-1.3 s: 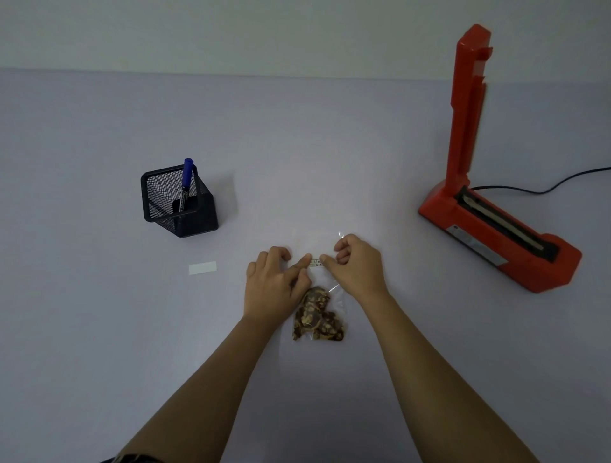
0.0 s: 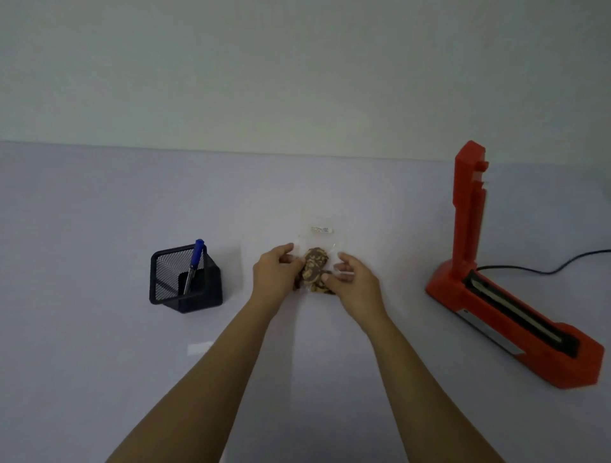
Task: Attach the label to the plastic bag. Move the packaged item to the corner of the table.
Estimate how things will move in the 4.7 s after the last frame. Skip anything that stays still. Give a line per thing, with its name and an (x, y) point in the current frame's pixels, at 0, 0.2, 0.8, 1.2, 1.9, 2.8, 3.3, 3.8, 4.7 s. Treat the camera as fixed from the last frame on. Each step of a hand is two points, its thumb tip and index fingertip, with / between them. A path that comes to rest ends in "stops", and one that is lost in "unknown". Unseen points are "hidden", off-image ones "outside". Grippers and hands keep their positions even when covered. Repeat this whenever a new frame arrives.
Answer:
clear plastic bag of brown pieces: (317, 262) (318, 217) (315, 201) stops
black mesh pen holder with blue pen: (186, 279) (186, 279) (186, 279) (186, 279) (238, 198) (270, 143) (267, 150) stops
white label backing strip: (200, 348) hidden hidden hidden hidden hidden hidden (201, 331) outside
left hand: (300, 253)/(290, 239) (303, 207)/(291, 196) (300, 193)/(292, 189) (242, 228)/(208, 198) (255, 193)/(199, 171) (279, 157)/(241, 137) (219, 347)/(216, 324) (208, 339)/(204, 340) outside
right hand: (323, 273)/(339, 250) (325, 224)/(339, 206) (326, 201)/(339, 188) (283, 257)/(290, 236) (279, 266)/(288, 238) (283, 264)/(291, 236) (283, 268)/(293, 242) (283, 268)/(291, 240) outside

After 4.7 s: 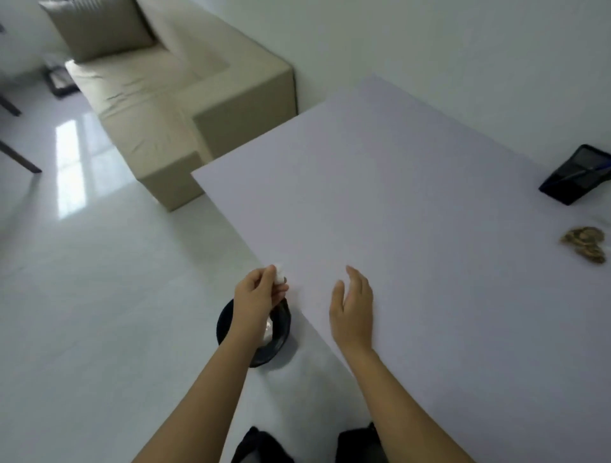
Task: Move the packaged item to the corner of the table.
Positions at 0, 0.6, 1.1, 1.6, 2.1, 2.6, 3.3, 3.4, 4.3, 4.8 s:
white label backing strip: (280, 278) (212, 332) (242, 333) hidden hidden hidden hidden hidden hidden hidden
left hand: (272, 267)/(283, 277) (205, 329)/(204, 322) (235, 329)/(236, 327) (228, 334)/(234, 333) (185, 306)/(196, 306) (336, 263)/(343, 248) outside outside outside outside
right hand: (341, 281)/(347, 267) (260, 325)/(276, 314) (280, 335)/(291, 325) (275, 336)/(290, 327) (219, 314)/(238, 297) (405, 321)/(443, 308) outside outside outside outside

